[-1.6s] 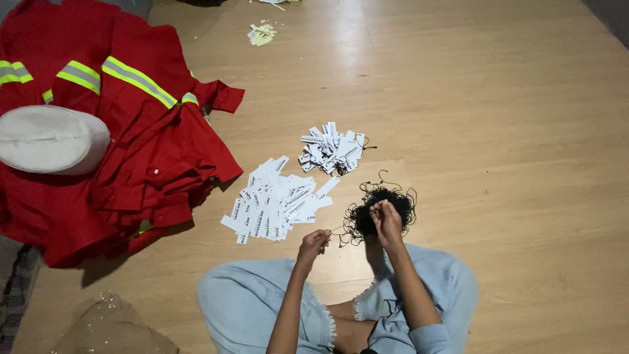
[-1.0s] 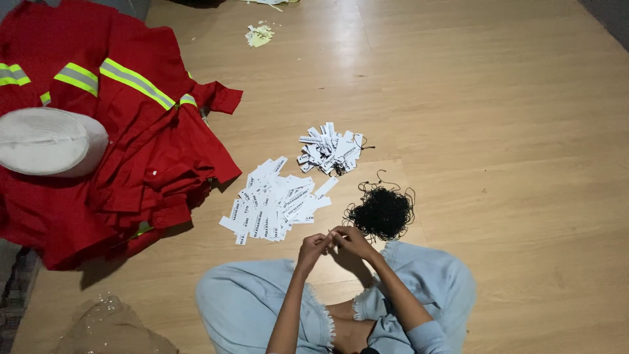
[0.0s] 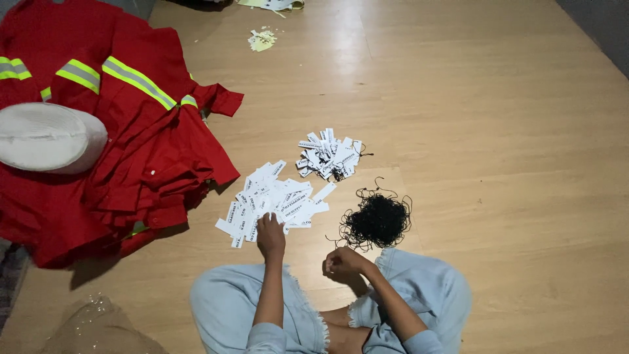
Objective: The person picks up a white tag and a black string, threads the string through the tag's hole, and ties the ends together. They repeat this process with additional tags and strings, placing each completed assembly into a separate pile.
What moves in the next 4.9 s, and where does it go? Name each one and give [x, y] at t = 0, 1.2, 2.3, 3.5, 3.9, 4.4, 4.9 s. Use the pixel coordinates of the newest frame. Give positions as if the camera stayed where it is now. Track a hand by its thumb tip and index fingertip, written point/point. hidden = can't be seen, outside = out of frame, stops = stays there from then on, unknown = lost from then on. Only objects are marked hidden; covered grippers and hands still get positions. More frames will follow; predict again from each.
white paper tag: hidden hidden [314, 245] [318, 254] [318, 254] [325, 248] [301, 234]
black string: [327, 264] [329, 262] [324, 242] [327, 239] [326, 238] [324, 238] [318, 231]
left hand: [282, 224]/[273, 215] [254, 213]/[254, 212] [319, 240]/[317, 238] [318, 239]/[323, 237] [317, 239]/[321, 236] [324, 242]/[322, 238] [298, 229]/[298, 227]
right hand: [327, 271]/[324, 269] [327, 271]/[326, 271] [324, 247]/[323, 244] [326, 241]/[326, 239] [325, 239]/[325, 237] [324, 239]/[324, 237] [330, 233]/[329, 232]

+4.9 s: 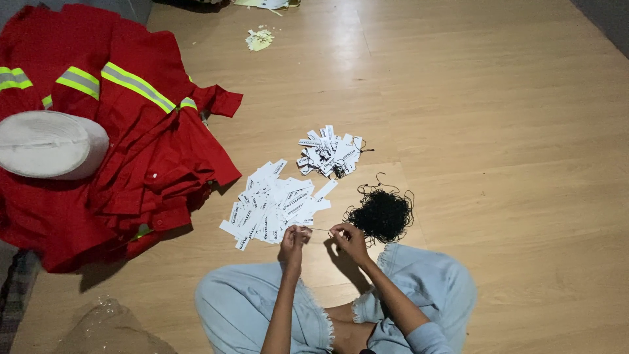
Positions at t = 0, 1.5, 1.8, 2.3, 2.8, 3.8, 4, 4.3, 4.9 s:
white paper tag: [303, 233] [314, 240] [321, 237] [319, 245] [318, 245] [316, 247] [317, 246] [318, 246] [325, 247]
left hand: [299, 228]/[299, 226] [307, 230]/[307, 230] [317, 232]/[316, 229] [320, 234]/[319, 232] [322, 235]/[319, 233] [324, 239]/[320, 234] [323, 239]/[320, 235] [325, 239]/[320, 235] [328, 233]/[329, 236]
right hand: [332, 231]/[331, 229] [333, 230]/[333, 226] [331, 229]/[329, 228] [330, 235]/[328, 228] [329, 234]/[329, 231] [328, 238]/[326, 236] [328, 239]/[326, 236] [329, 242]/[323, 236] [330, 221]/[327, 216]

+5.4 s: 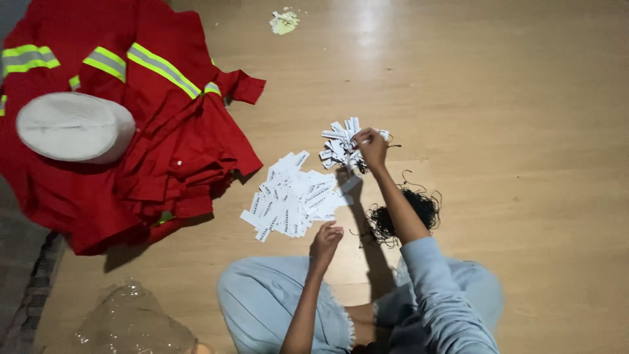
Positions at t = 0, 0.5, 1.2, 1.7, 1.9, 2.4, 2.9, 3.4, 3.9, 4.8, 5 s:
left hand: [342, 233]/[334, 221] [345, 233]/[339, 224] [343, 237]/[338, 228] [343, 238]/[339, 230] [344, 239]/[340, 230] [344, 240]/[341, 231] [345, 240]/[341, 232] [345, 242]/[341, 234] [346, 238]/[347, 222] [352, 238]/[352, 237] [356, 238]/[348, 239]
right hand: [353, 139]/[354, 137] [364, 184]/[365, 177] [394, 206]/[394, 207] [387, 205]/[388, 203] [388, 210]/[389, 208] [387, 211]/[386, 209] [385, 217]/[384, 213] [385, 215]/[384, 213] [356, 232]/[353, 226] [336, 252]/[337, 253] [328, 262]/[330, 261]

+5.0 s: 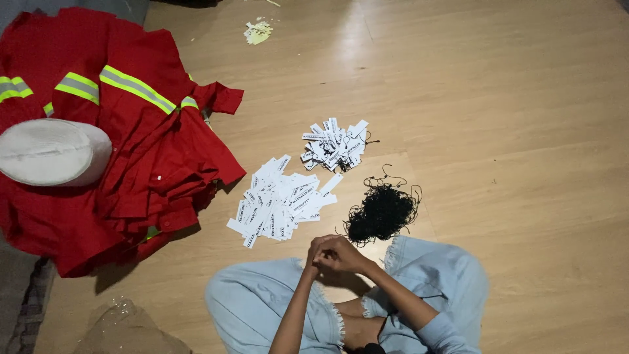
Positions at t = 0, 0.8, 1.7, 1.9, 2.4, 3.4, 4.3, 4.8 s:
black string: hidden hidden hidden hidden hidden hidden [337, 231] [333, 218]
tangled bundle of black strings: [383, 211] [378, 216] [371, 219] [373, 219] [379, 213] stops
left hand: [340, 235]/[334, 237] [334, 243]/[335, 241] [339, 236]/[340, 232] [339, 237]/[340, 231] [339, 237]/[340, 233] [338, 236]/[339, 229] [335, 229]/[335, 231] [315, 223]/[318, 225]
right hand: [313, 260]/[315, 259] [327, 239]/[326, 238] [370, 215]/[369, 216] [393, 199]/[390, 199] [404, 199]/[406, 186] [375, 204]/[371, 200] [346, 225]/[342, 223] [373, 206]/[365, 204]

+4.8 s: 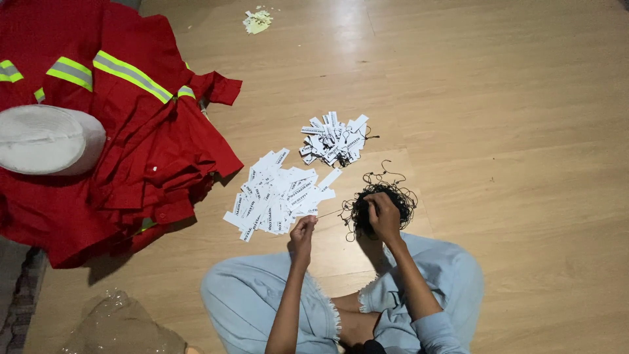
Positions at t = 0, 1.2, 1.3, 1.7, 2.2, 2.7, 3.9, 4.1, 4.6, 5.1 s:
white paper tag: hidden hidden hidden hidden hidden [254, 205] [325, 236] [327, 235] [330, 249] [316, 230]
black string: [331, 213] [330, 231] [332, 233] [335, 231] [334, 233] [337, 231] [335, 227] [335, 226] [331, 228] [325, 221]
left hand: [312, 218]/[316, 219] [328, 226]/[325, 229] [318, 221]/[316, 223] [262, 217]/[254, 208] [257, 207]/[256, 200] [256, 207]/[256, 203] [329, 237]/[328, 229] [330, 235]/[331, 230] [329, 230]/[331, 227] [310, 222]/[310, 221]
right hand: [372, 202]/[364, 199] [335, 233]/[333, 231] [335, 234]/[335, 233] [334, 233]/[334, 234] [333, 236]/[333, 235] [333, 235]/[333, 236] [333, 230]/[334, 228] [334, 229]/[335, 228] [332, 230]/[331, 228] [338, 221]/[337, 219]

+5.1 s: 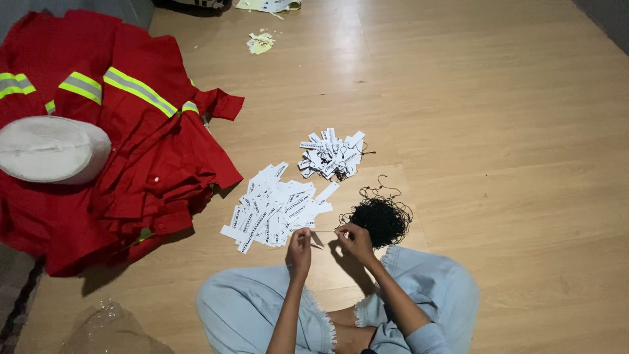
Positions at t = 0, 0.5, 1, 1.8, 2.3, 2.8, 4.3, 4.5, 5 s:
white paper tag: [314, 240] [306, 234] [313, 235] [324, 244] [330, 246] [328, 245] [326, 246] [326, 247] [321, 224]
black string: [323, 231] [325, 223] [326, 228] [327, 232] [327, 234] [328, 237] [326, 235] [326, 238] [327, 211]
left hand: [309, 232]/[309, 231] [295, 229]/[296, 229] [306, 230]/[303, 232] [325, 237]/[323, 233] [324, 236]/[321, 234] [324, 237]/[319, 229] [325, 239]/[319, 231] [325, 239]/[320, 232] [315, 231]/[313, 229]
right hand: [336, 232]/[335, 230] [353, 217]/[352, 214] [341, 225]/[342, 221] [330, 233]/[329, 226] [331, 234]/[331, 231] [334, 232]/[334, 232] [326, 237]/[327, 231] [328, 240]/[325, 236] [330, 205]/[328, 204]

